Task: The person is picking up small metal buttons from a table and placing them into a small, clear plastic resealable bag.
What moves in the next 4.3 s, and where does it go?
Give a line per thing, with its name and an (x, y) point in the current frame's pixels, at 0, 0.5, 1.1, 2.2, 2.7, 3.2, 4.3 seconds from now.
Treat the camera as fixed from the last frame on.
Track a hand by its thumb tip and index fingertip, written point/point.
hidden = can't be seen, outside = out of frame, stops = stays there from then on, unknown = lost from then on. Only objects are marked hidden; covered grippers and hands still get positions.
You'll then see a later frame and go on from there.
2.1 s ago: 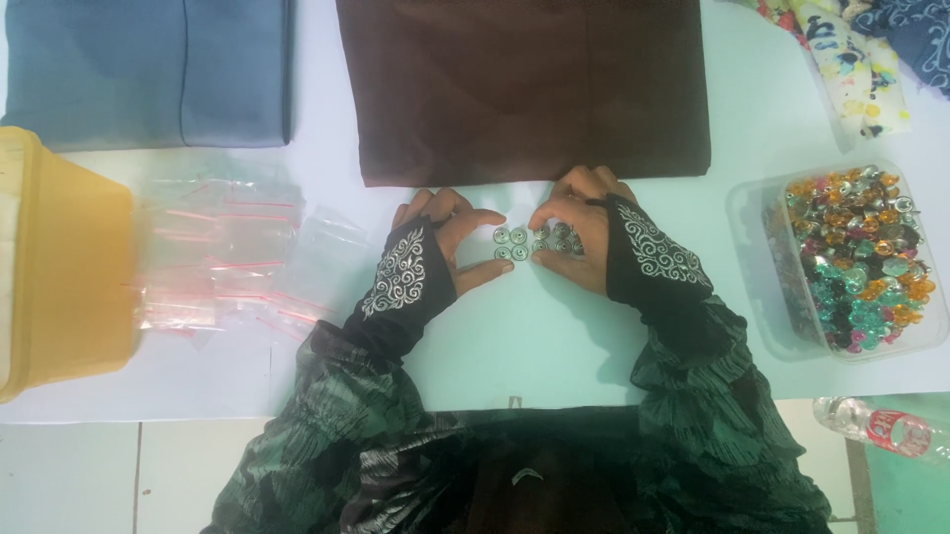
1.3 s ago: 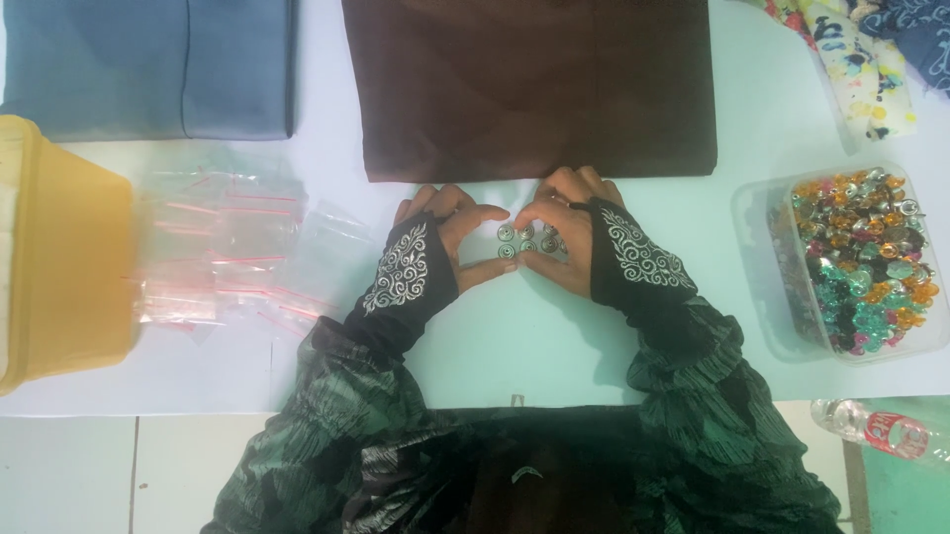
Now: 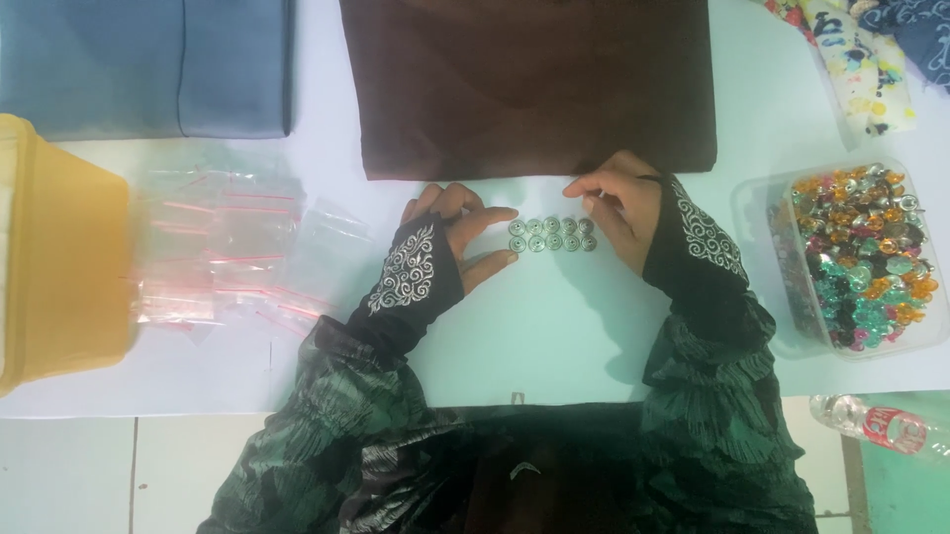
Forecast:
small clear resealable bag: (330, 255) (330, 255) (336, 279) (378, 258) (539, 179) (528, 209) (514, 198)
left hand: (509, 252)/(512, 219) (506, 247)/(500, 220) (308, 333)/(280, 281) (356, 296)/(318, 247) (540, 195)/(529, 195) (532, 206)/(521, 205) (550, 221)/(530, 152)
right hand: (588, 199)/(571, 195) (576, 191)/(570, 185) (349, 329)/(327, 305) (386, 264)/(384, 284) (564, 207)/(551, 222) (546, 222)/(551, 192) (539, 233)/(541, 228)

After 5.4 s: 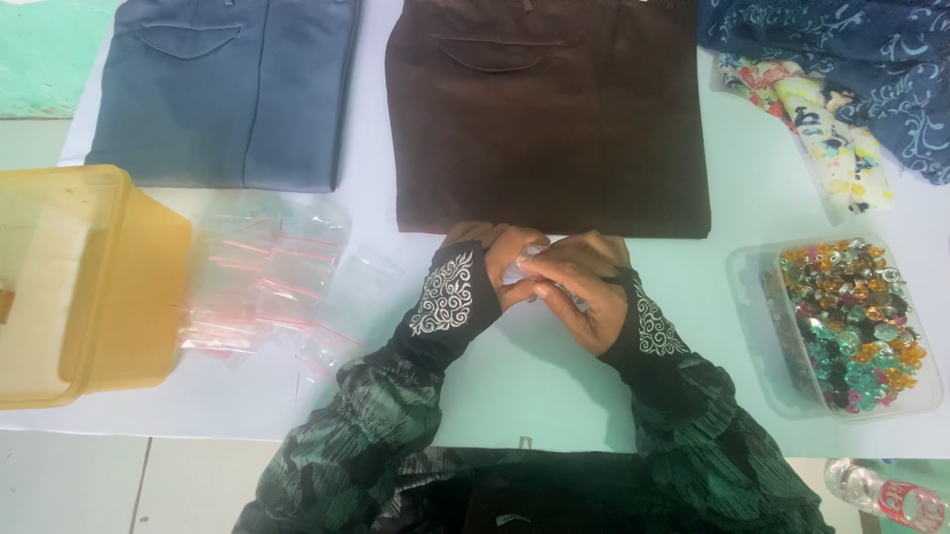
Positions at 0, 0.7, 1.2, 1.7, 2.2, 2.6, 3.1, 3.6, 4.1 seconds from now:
small clear resealable bag: (520, 270) (510, 243) (515, 248) (516, 248) (513, 248) (514, 248) (519, 253) stops
silver metal button: (593, 281) (593, 281) (588, 278) (586, 277) (604, 274) (602, 270) (607, 252) hidden hidden
silver metal button: (589, 296) (589, 296) (589, 296) (589, 296) (589, 296) (589, 296) (589, 296) (589, 296) (584, 277)
left hand: (537, 286)/(539, 242) (547, 254)/(532, 222) (551, 258)/(538, 228) (552, 260)/(536, 228) (551, 260)/(536, 230) (550, 258)/(537, 228) (554, 267)/(542, 236) stops
right hand: (537, 287)/(523, 263) (591, 299)/(585, 269) (603, 292)/(588, 279) (600, 280)/(589, 275) (610, 277)/(601, 274) (609, 278)/(602, 266) (606, 260)/(602, 249) (586, 257)/(585, 248) (599, 275)/(593, 277)

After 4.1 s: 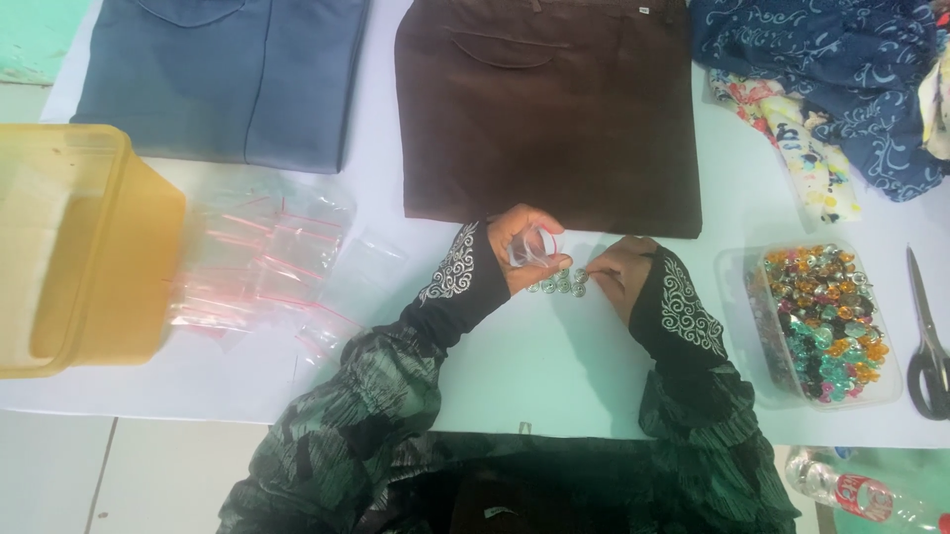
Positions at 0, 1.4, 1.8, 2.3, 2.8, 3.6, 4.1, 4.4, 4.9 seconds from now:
small clear resealable bag: (531, 248) (530, 248) (531, 250) (529, 250) (532, 250) (516, 235) (505, 232) (477, 223) (522, 246)
silver metal button: hidden (577, 279) (558, 242) hidden hidden hidden hidden hidden hidden
silver metal button: (579, 289) (579, 289) (579, 289) (575, 294) (547, 247) hidden hidden hidden hidden
silver metal button: hidden hidden hidden hidden hidden (565, 270) (553, 228) hidden hidden
silver metal button: (564, 285) (564, 285) (564, 285) (564, 285) (564, 285) (564, 285) (564, 285) (563, 289) (581, 254)
left hand: (562, 261)/(557, 232) (560, 260)/(554, 231) (560, 264)/(555, 233) (558, 257)/(553, 228) (561, 267)/(555, 235) (558, 246)/(549, 217) (544, 236)/(534, 212) (493, 190)/(504, 181) (562, 254)/(552, 226)
right hand: (598, 272)/(591, 274) (585, 279)/(580, 276) (568, 248)/(566, 235) (586, 296)/(579, 296) (558, 241)/(555, 235) (572, 266)/(570, 262) (554, 234)/(553, 227) (569, 288)/(563, 280) (582, 254)/(583, 254)

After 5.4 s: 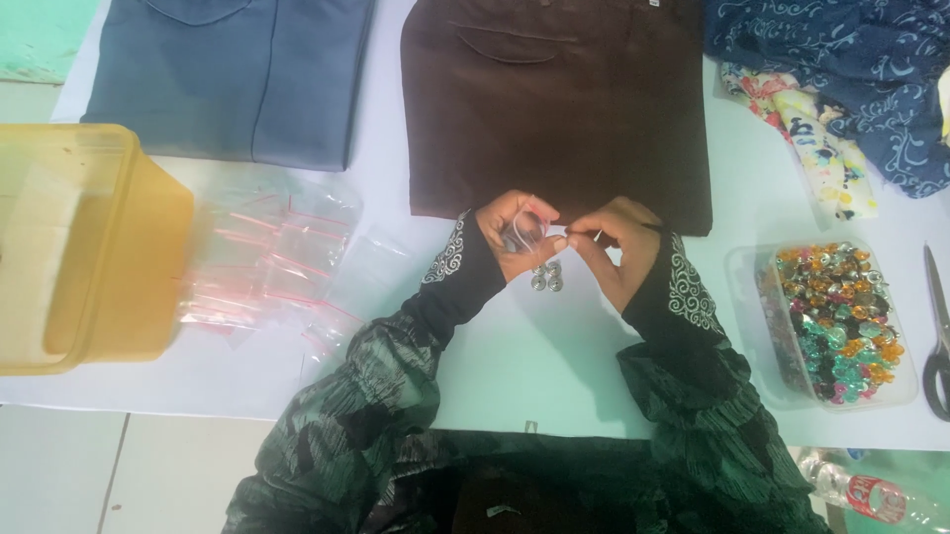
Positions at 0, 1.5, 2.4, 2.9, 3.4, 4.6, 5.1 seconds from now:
small clear resealable bag: (522, 233) (489, 214) (523, 228) (522, 226) (522, 227) (516, 221) (521, 230)
silver metal button: (540, 271) (541, 270) (578, 235) hidden hidden hidden hidden
silver metal button: (539, 283) (539, 283) (539, 283) (539, 283) (539, 283) (535, 283) (567, 252)
left hand: (564, 241)/(556, 214) (523, 198)/(520, 184) (559, 237)/(547, 211) (560, 230)/(548, 206) (558, 231)/(549, 207) (555, 220)/(544, 196) (556, 235)/(548, 210)
right hand: (565, 239)/(567, 234) (546, 273)/(541, 268) (572, 243)/(570, 234) (570, 252)/(568, 244) (569, 274)/(564, 271) (541, 287)/(540, 286) (568, 255)/(565, 251)

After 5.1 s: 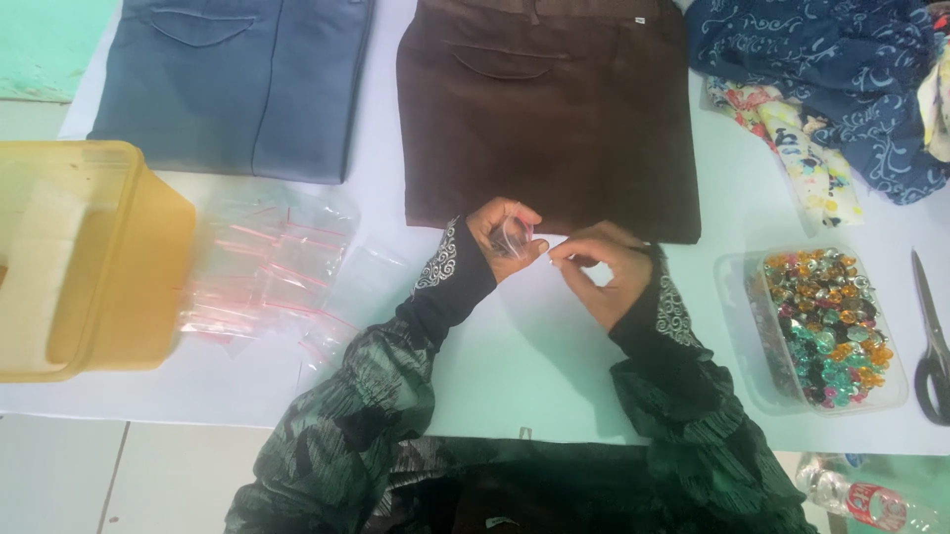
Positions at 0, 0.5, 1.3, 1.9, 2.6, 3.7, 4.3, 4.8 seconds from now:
small clear resealable bag: (511, 239) (523, 256) (577, 228) (556, 204) (546, 193) (560, 223) (552, 236) (550, 229)
left hand: (545, 244)/(536, 219) (554, 275)/(550, 240) (575, 276)/(578, 244) (555, 236)/(553, 211) (560, 239)/(535, 231) (550, 217)/(549, 218) (549, 221)/(546, 220) (540, 201)/(548, 213)
right hand: (555, 263)/(552, 259) (535, 267)/(531, 243) (589, 209)/(598, 185) (563, 229)/(566, 206) (559, 234)/(566, 211) (563, 224)/(563, 225) (568, 221)/(568, 230) (553, 234)/(551, 241)

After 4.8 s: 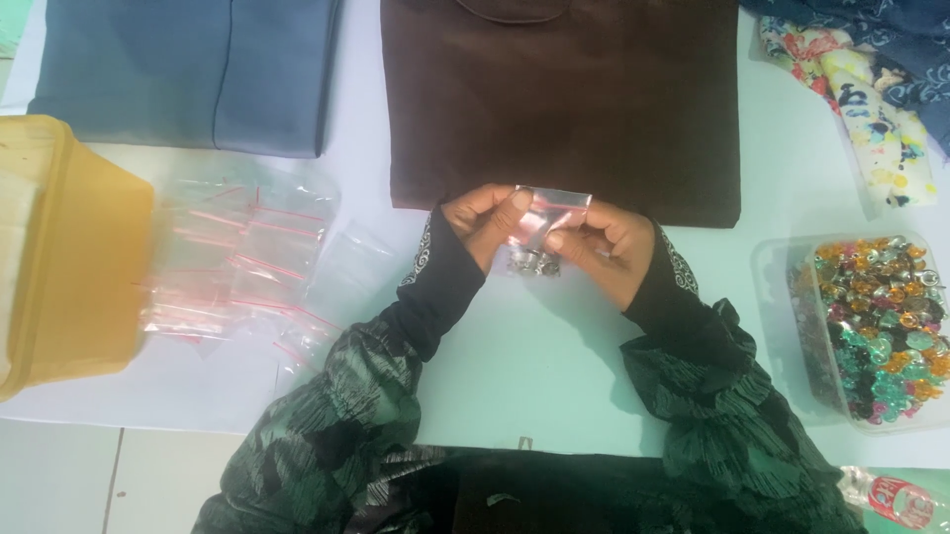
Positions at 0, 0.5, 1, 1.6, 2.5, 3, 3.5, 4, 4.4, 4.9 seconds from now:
small clear resealable bag: (543, 230) (563, 204) (566, 192) (573, 208) (544, 226) (521, 241) (279, 300) outside (73, 220) (39, 221)
left hand: (530, 198)/(542, 210) (556, 231)/(555, 211) (550, 224)/(552, 197) (555, 232)/(551, 218) (525, 203)/(532, 202) (522, 233)/(523, 212) (231, 305)/(260, 285) outside (77, 189)/(86, 164) (21, 224)/(17, 191)
right hand: (547, 238)/(545, 243) (570, 213)/(571, 212) (556, 228)/(569, 211) (567, 219)/(567, 212) (546, 232)/(548, 222) (523, 242)/(520, 237) (300, 285)/(300, 268) outside (12, 204)/(24, 193) (17, 186)/(37, 180)

